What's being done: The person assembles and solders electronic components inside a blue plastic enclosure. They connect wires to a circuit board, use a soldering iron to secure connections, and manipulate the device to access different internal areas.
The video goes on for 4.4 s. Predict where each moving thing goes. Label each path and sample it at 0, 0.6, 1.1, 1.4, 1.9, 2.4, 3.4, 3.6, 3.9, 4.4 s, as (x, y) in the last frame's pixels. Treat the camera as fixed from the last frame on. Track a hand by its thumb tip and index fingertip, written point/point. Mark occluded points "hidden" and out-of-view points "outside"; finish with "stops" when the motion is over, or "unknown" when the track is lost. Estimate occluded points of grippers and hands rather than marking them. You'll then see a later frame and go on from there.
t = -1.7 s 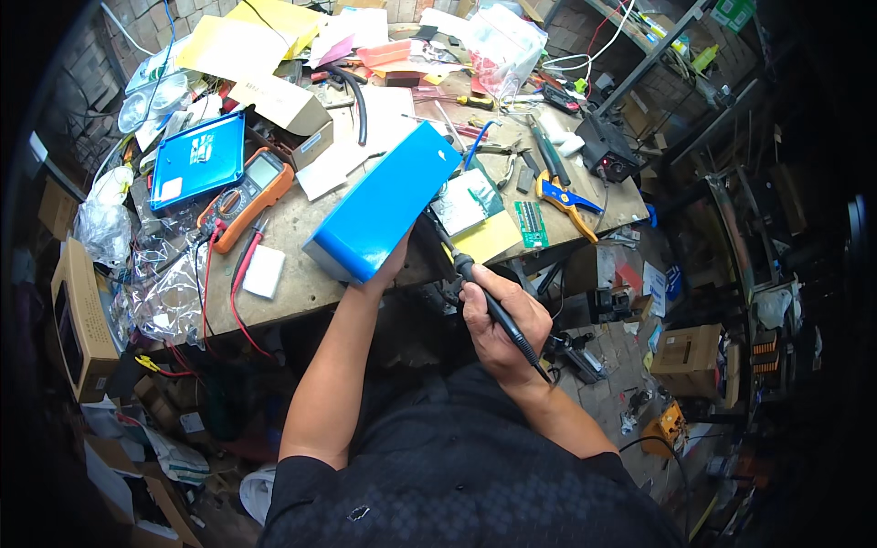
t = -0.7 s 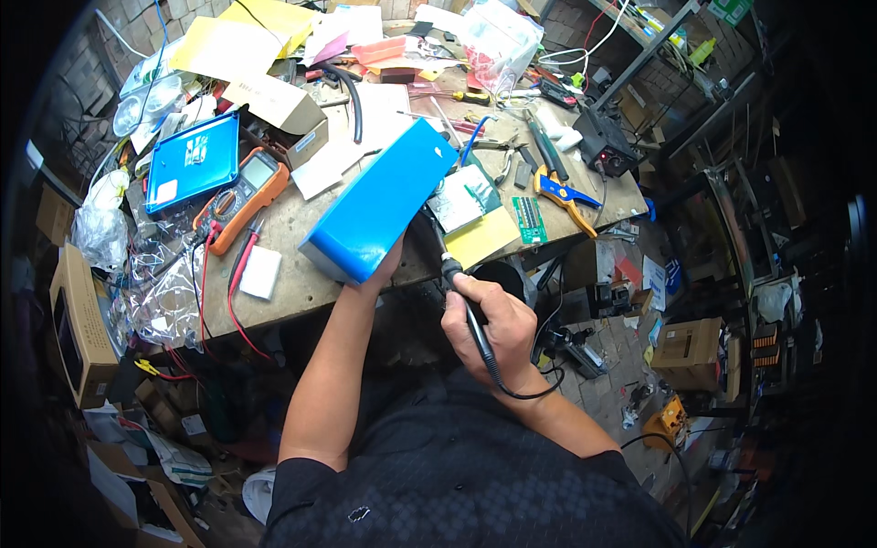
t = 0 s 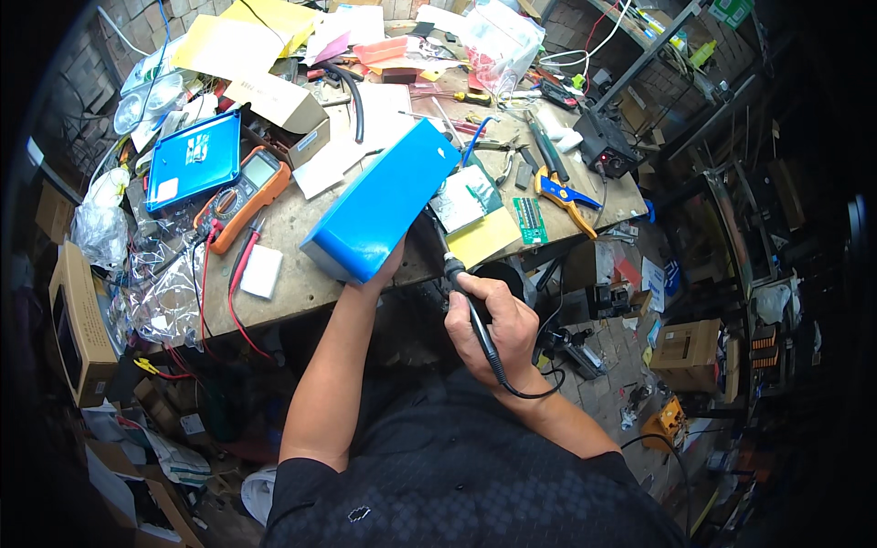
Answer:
left hand: (406, 209)/(401, 193) (405, 210)/(400, 193) (400, 213)/(396, 197) (401, 216)/(397, 199) (396, 223)/(390, 201) (397, 223)/(391, 204) (393, 217)/(390, 202) (396, 216)/(387, 201) (395, 221)/(389, 205) (392, 223)/(389, 207)

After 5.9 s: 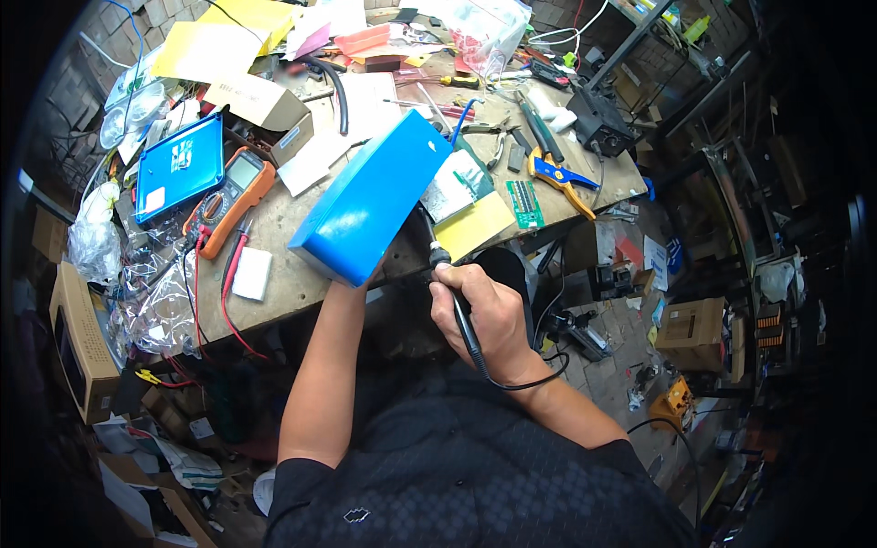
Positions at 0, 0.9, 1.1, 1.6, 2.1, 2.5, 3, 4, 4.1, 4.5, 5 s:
black soldering iron: (447, 273) (443, 271) (443, 270) (440, 271) (442, 273) (443, 273) (450, 269) (461, 263) stops
right hand: (437, 286)/(445, 275) (433, 288)/(443, 275) (434, 287)/(443, 275) (430, 287)/(439, 277) (432, 291)/(441, 277) (433, 294)/(442, 277) (444, 291)/(452, 274) (455, 283)/(461, 267) (456, 282)/(462, 267) stops

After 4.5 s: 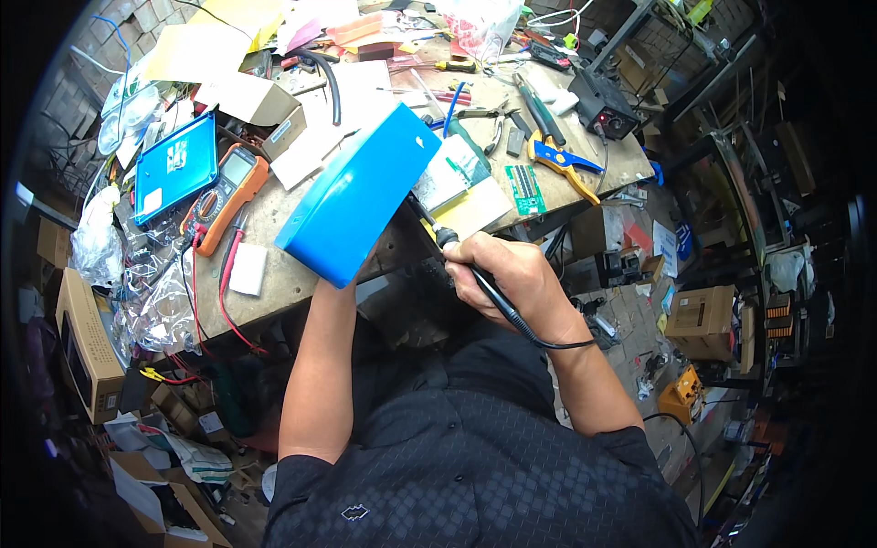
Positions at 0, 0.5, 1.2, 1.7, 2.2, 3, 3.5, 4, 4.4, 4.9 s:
black soldering iron: (458, 252) (459, 252) (450, 257) (478, 265) (551, 278) (569, 297) (558, 316) (558, 318) (564, 310) (566, 302)
blue plastic enclosure box: (359, 196) (357, 197) (358, 196) (323, 188) stops
left hand: (366, 202)/(359, 193) (359, 204)/(358, 197) (367, 203)/(361, 194) (379, 253)/(352, 210) (284, 423)/(282, 414) (362, 415)/(359, 418) (274, 372)/(267, 371) (289, 376)/(288, 376) (229, 410)/(264, 375) (224, 413)/(254, 345)
right hand: (453, 272)/(460, 257) (456, 267)/(460, 255) (444, 273)/(449, 257) (474, 280)/(473, 263) (575, 303)/(569, 279) (596, 307)/(585, 287) (583, 328)/(576, 305) (581, 333)/(572, 307) (590, 320)/(578, 297) (595, 316)/(582, 292)

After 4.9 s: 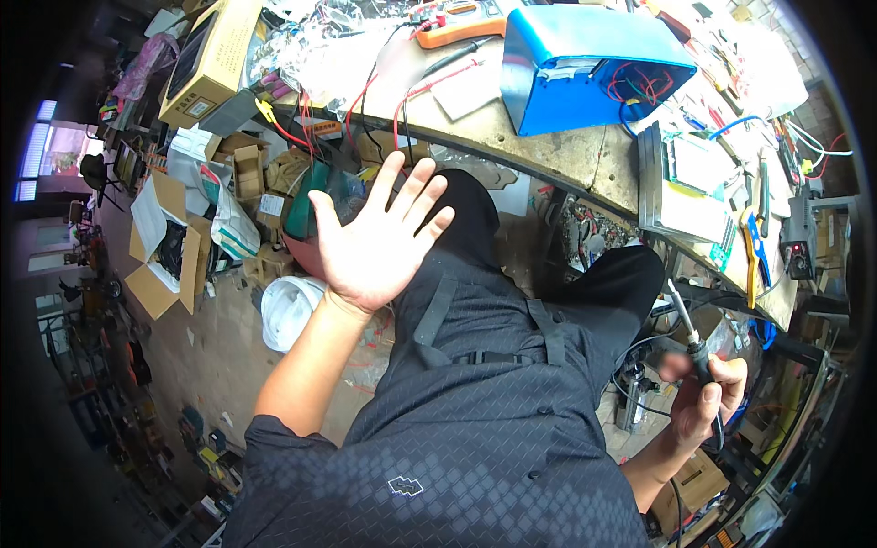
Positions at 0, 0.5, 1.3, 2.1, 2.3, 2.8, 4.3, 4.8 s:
black soldering iron: (700, 359) (734, 350) (764, 300) (749, 323) (747, 324) (750, 318) (744, 325) (739, 325)
left hand: (314, 188)/(407, 151) (528, 191)/(534, 184) (618, 113)/(617, 112) (614, 101)/(604, 79) (613, 97)/(604, 82) (606, 95)/(605, 83) (657, 112)/(647, 118) (676, 133)/(652, 127)
right hand: (713, 391)/(714, 362) (742, 383)/(742, 352) (778, 324)/(774, 300) (764, 348)/(760, 319) (762, 348)/(758, 320) (764, 343)/(760, 316) (756, 354)/(755, 316) (751, 353)/(749, 316)

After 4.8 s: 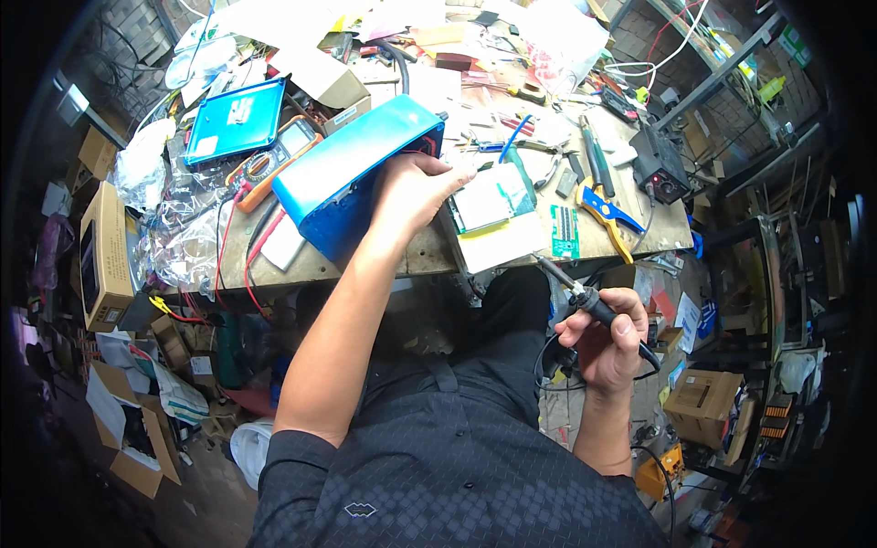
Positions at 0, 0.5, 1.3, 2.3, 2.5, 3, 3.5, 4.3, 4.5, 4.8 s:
black soldering iron: (595, 306) (582, 309) (533, 301) (505, 287) (493, 274) (484, 258) (478, 254) (473, 250) stops
blue plastic enclosure box: (356, 173) (359, 171) (377, 174) (390, 172) (389, 174) (385, 173) stops
left hand: (468, 175)/(450, 179) (452, 157)/(449, 170) (472, 171)/(465, 176) (480, 169)/(475, 180) (469, 169)/(469, 180) (459, 170)/(464, 174) stops
right hand: (620, 321)/(602, 291) (608, 325)/(591, 296) (544, 317)/(541, 285) (504, 296)/(507, 268) (487, 282)/(495, 257) (475, 262)/(487, 243) (469, 259)/(479, 241) (462, 255)/(475, 241) stops

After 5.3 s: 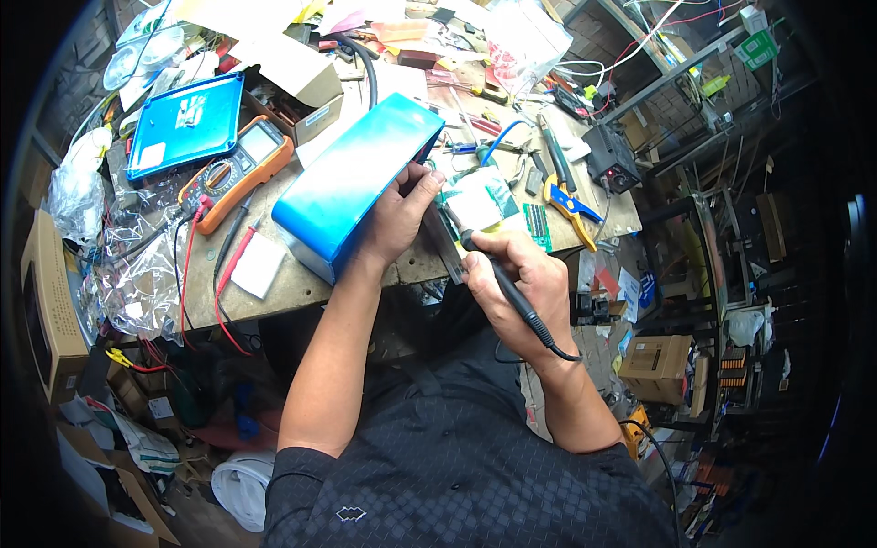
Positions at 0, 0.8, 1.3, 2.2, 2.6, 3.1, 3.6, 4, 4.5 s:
black soldering iron: (481, 253) (479, 256) (480, 256) (570, 274) (610, 279) (609, 273) (636, 256) (629, 247) (631, 225)
blue plastic enclosure box: (356, 179) (356, 180) (356, 179) (351, 180) (338, 177) stops
left hand: (439, 175)/(440, 182) (439, 174)/(438, 181) (439, 175)/(437, 182) (436, 176)/(431, 184) (409, 185)/(399, 190) (407, 204)/(384, 186) (441, 294)/(433, 292) (434, 277)/(430, 294) (439, 262)/(439, 286)
right hand: (473, 261)/(479, 245) (472, 265)/(480, 244) (473, 267)/(481, 244) (575, 283)/(570, 260) (625, 287)/(613, 269) (635, 289)/(612, 261) (651, 263)/(642, 256) (639, 255)/(632, 249) (640, 232)/(631, 232)

